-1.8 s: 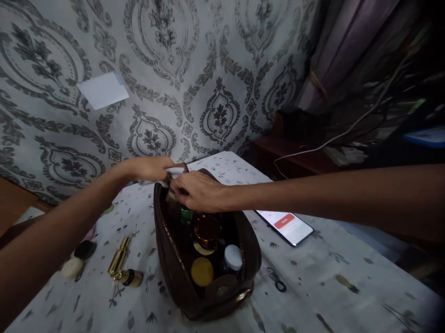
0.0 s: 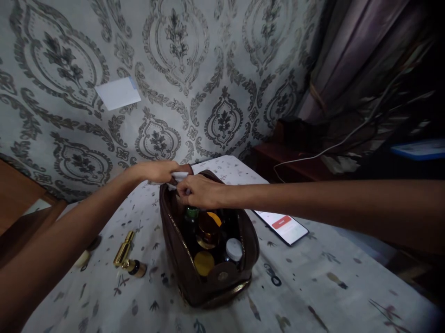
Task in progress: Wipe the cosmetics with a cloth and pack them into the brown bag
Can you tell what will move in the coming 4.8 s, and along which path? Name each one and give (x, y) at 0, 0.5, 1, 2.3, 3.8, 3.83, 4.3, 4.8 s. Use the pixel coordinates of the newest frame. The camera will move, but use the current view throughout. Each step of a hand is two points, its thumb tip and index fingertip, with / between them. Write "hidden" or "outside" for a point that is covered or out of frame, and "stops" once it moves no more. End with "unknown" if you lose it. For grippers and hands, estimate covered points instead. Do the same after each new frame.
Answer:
white wiping cloth: (179, 177) (184, 177) (180, 175) (159, 168) (87, 284) (90, 290) (106, 283) (118, 278)
left hand: (171, 183)/(178, 184) (173, 181)/(182, 183) (175, 187)/(172, 186) (161, 172)/(160, 171) (92, 287)/(100, 279) (95, 293)/(103, 282) (103, 295)/(111, 267) (129, 273)/(129, 270)
right hand: (186, 200)/(185, 203) (183, 198)/(184, 203) (184, 197)/(180, 194) unknown

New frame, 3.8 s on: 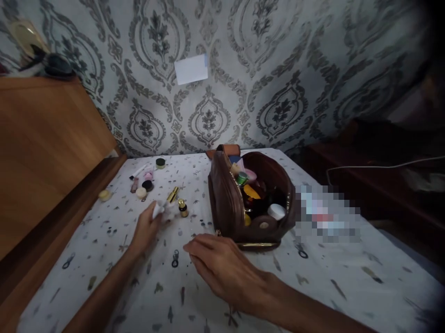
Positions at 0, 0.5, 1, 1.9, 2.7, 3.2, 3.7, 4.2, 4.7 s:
white wiping cloth: (159, 210) (171, 208) (174, 210) (171, 211) (176, 216) (150, 203) (137, 186) hidden hidden
small bottle with gold cap: (184, 208) (184, 210) (180, 209) (174, 217) (187, 211) (191, 209) stops
left hand: (163, 212)/(165, 209) (169, 214)/(174, 200) (183, 210)/(180, 210) (175, 202)/(180, 200) (181, 197)/(180, 203) (155, 194)/(157, 194) (143, 182)/(144, 185) (142, 183)/(137, 183) (121, 192)/(118, 192)
right hand: (195, 255)/(184, 258) (186, 221)/(182, 201) (186, 217)/(179, 208) (184, 220)/(180, 212) (187, 210)/(184, 204) stops

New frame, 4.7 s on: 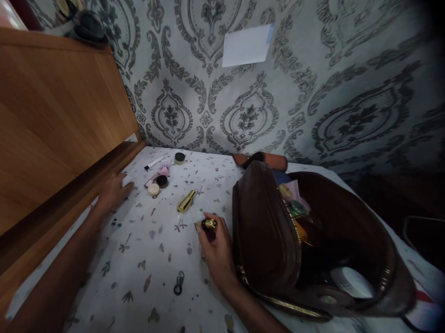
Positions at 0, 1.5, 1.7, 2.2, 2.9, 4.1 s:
white wiping cloth: hidden (150, 188) (154, 208) (171, 168) (191, 162) (163, 200)
small bottle with gold cap: (209, 226) (201, 221) (201, 221) (201, 222) (212, 224) hidden
pink and white tube: (164, 170) (169, 188) (176, 208) (177, 220) stops
green jar with dark lid: (179, 158) (179, 158) (179, 158) (179, 158) (182, 164) (196, 234)
left hand: (133, 182)/(130, 181) (163, 186)/(156, 188) (168, 209)/(162, 206) (178, 169)/(174, 171) (204, 169)/(194, 165) (170, 203)/(167, 201)
right hand: (202, 225)/(204, 216) (200, 231)/(200, 217) (200, 231)/(201, 217) (202, 236)/(202, 219) (208, 231)/(215, 212) (189, 242)/(207, 212)

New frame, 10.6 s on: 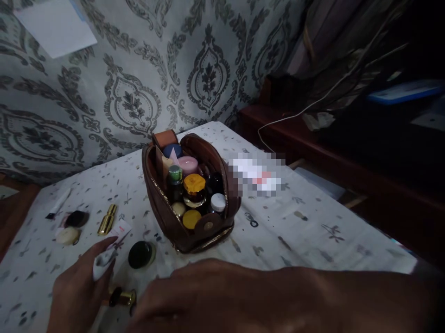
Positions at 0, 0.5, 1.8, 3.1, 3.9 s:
white wiping cloth: (103, 264) (49, 254) (60, 237) (62, 230) (162, 303)
left hand: (107, 255)/(112, 240) (63, 247)/(71, 249) (79, 231)/(63, 245) (83, 225)/(80, 220) (173, 308)/(167, 257)

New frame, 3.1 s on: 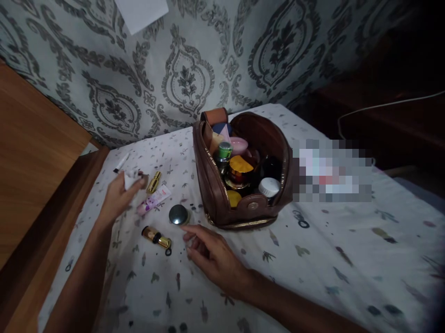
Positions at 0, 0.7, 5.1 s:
white wiping cloth: (129, 180) (202, 254) hidden
left hand: (143, 181)/(139, 178) (212, 261)/(209, 223) unknown

